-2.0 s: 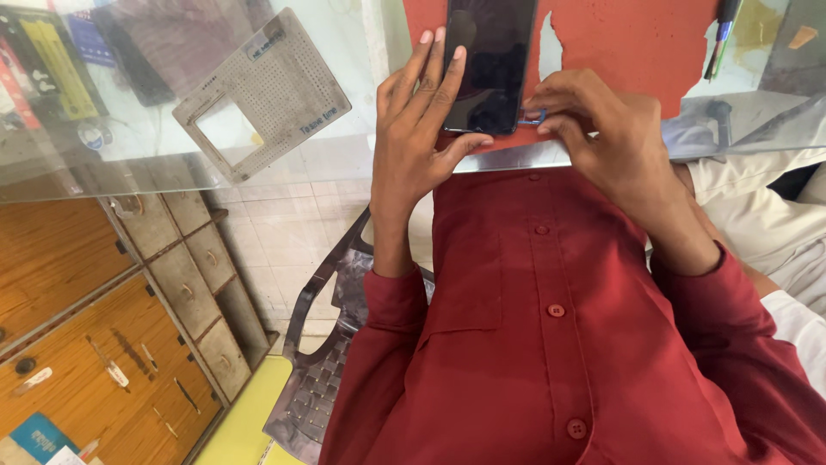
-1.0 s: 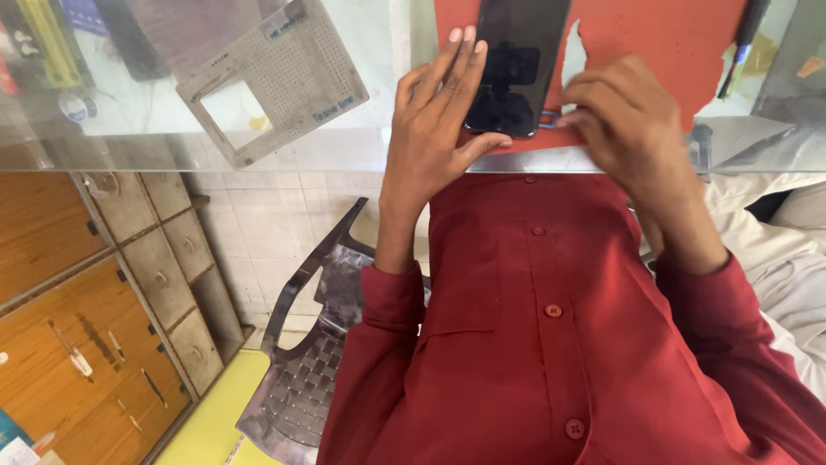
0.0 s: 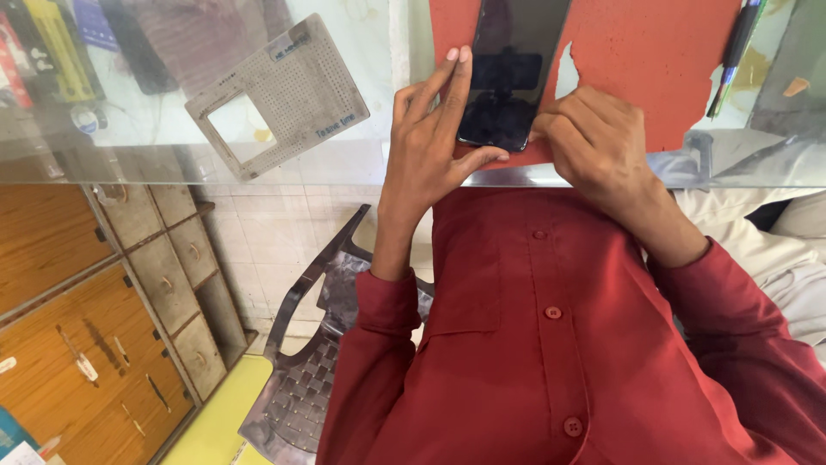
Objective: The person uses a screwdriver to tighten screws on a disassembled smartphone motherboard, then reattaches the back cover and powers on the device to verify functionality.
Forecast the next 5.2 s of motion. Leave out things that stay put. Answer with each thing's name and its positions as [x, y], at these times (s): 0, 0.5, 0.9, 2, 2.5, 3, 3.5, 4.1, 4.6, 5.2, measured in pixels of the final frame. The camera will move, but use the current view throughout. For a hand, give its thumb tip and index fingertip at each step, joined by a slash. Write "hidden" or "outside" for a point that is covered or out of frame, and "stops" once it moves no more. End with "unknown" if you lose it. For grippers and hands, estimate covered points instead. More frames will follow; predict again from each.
black Samsung smartphone: [511, 71] [509, 76] [551, 54] outside [568, 5] [566, 10] stops
left hand: [511, 161]/[461, 55] [456, 101]/[455, 60] [401, 89]/[414, 68] outside outside outside outside outside outside outside
right hand: [547, 129]/[542, 127] [550, 108]/[491, 44] [603, 73]/[537, 12] [556, 77]/[640, 1] [573, 102]/[610, 54] [576, 93]/[625, 33] [554, 90]/[616, 15] [562, 78]/[622, 6] [575, 72]/[620, 5] [578, 66]/[623, 1]

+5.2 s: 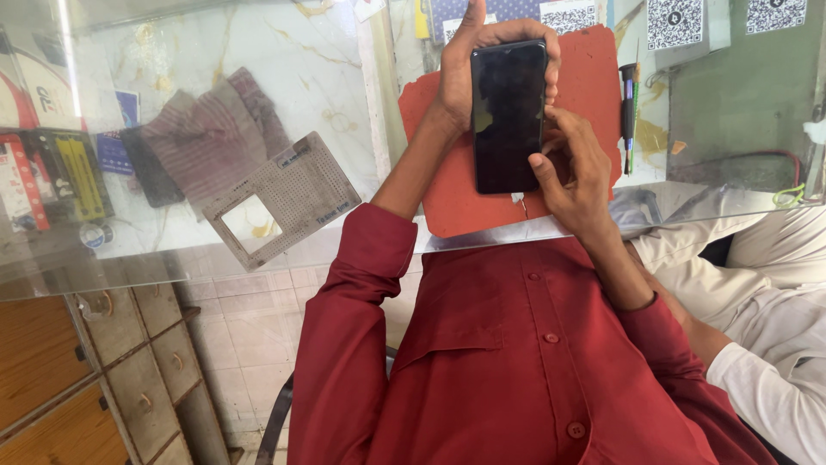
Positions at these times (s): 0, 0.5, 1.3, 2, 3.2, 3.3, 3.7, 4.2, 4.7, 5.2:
left hand: outside/[558, 47] outside/[557, 50] outside/[559, 46] outside/[557, 49] outside/[561, 49] outside/[562, 49] outside/[560, 50] outside/[556, 49] [502, 13]/[565, 58] outside/[560, 48]
right hand: [527, 153]/[549, 108] [528, 153]/[548, 109] [528, 150]/[547, 108] [527, 150]/[546, 108] [536, 142]/[547, 115] [533, 144]/[545, 117] [491, 185]/[502, 170] [493, 186]/[512, 162] [518, 169]/[537, 179] [514, 161]/[533, 171]

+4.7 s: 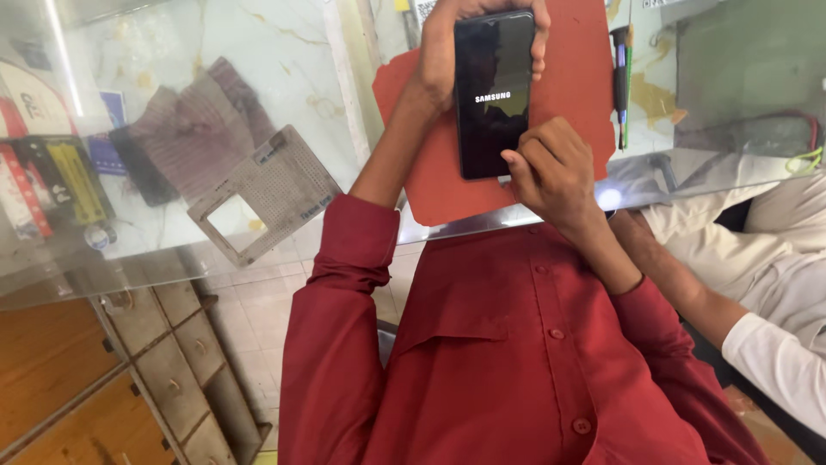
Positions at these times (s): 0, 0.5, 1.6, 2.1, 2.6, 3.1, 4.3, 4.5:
left hand: outside/[543, 24] outside/[536, 14] outside/[531, 4] outside/[530, 10] stops
right hand: [501, 150]/[521, 159] [496, 141]/[517, 150] [522, 115]/[536, 126] [557, 253]/[567, 252] [601, 394]/[673, 393] [625, 389]/[685, 379] [639, 431]/[679, 387] [654, 432]/[680, 381]

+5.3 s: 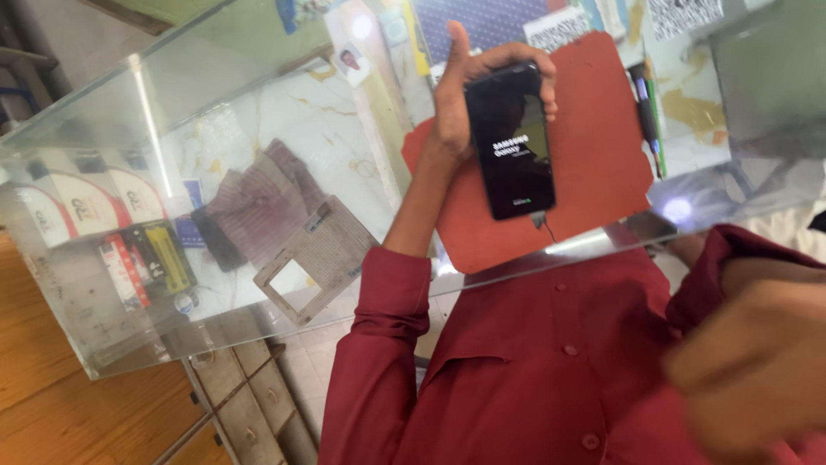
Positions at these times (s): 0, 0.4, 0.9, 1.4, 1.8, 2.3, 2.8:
black Samsung smartphone: [510, 143] [511, 143] [509, 142] [499, 144] [473, 77] outside outside
left hand: [442, 27]/[546, 71] [443, 26]/[548, 73] [440, 26]/[544, 69] [426, 23]/[537, 65] [385, 3]/[480, 17] outside/[467, 18] [372, 1]/[472, 21]
right hand: outside/[680, 429] outside/[710, 454] [598, 160]/[603, 121] [521, 185]/[519, 143] [562, 50]/[473, 31] outside outside

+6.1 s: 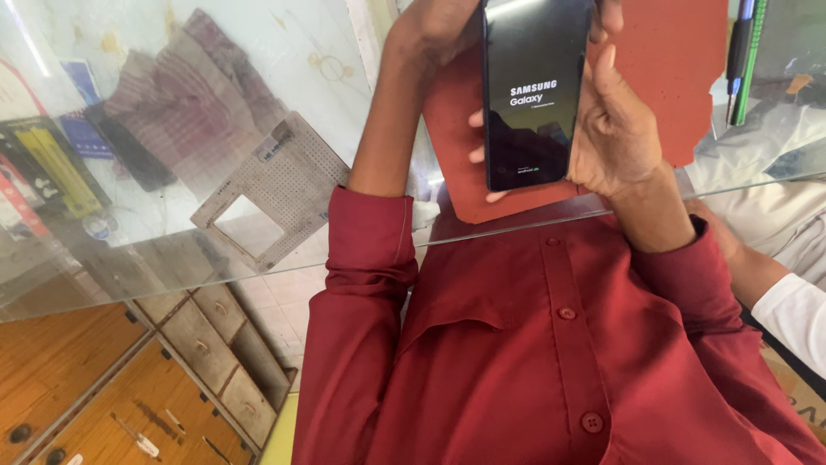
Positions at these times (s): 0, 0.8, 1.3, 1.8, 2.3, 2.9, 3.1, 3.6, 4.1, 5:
right hand: [616, 45]/[512, 40] [610, 45]/[495, 71] [602, 47]/[494, 65] [598, 44]/[489, 64] [603, 47]/[491, 62] [601, 33]/[494, 50] [603, 34]/[495, 55] [606, 35]/[497, 52] [610, 36]/[496, 56] [622, 53]/[512, 43]

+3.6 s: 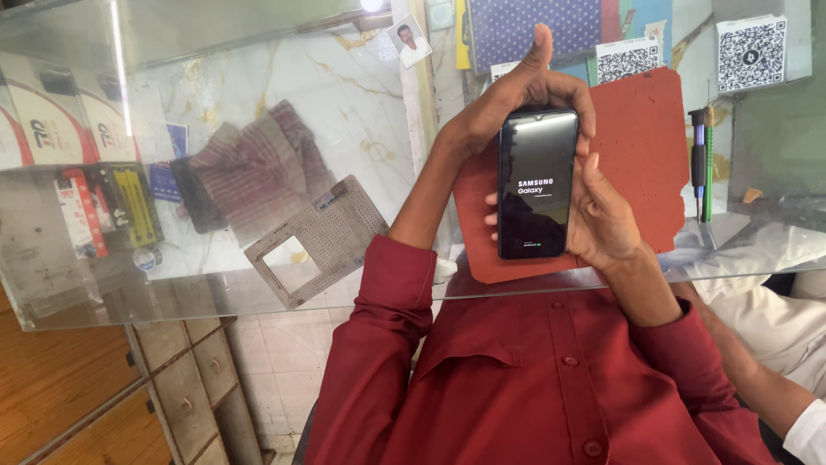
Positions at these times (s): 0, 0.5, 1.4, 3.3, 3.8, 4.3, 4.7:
right hand: [597, 152]/[514, 156] [600, 153]/[514, 159] [609, 165]/[527, 151] [593, 164]/[559, 155] [591, 162]/[559, 155] [610, 160]/[523, 159] [606, 164]/[512, 160]

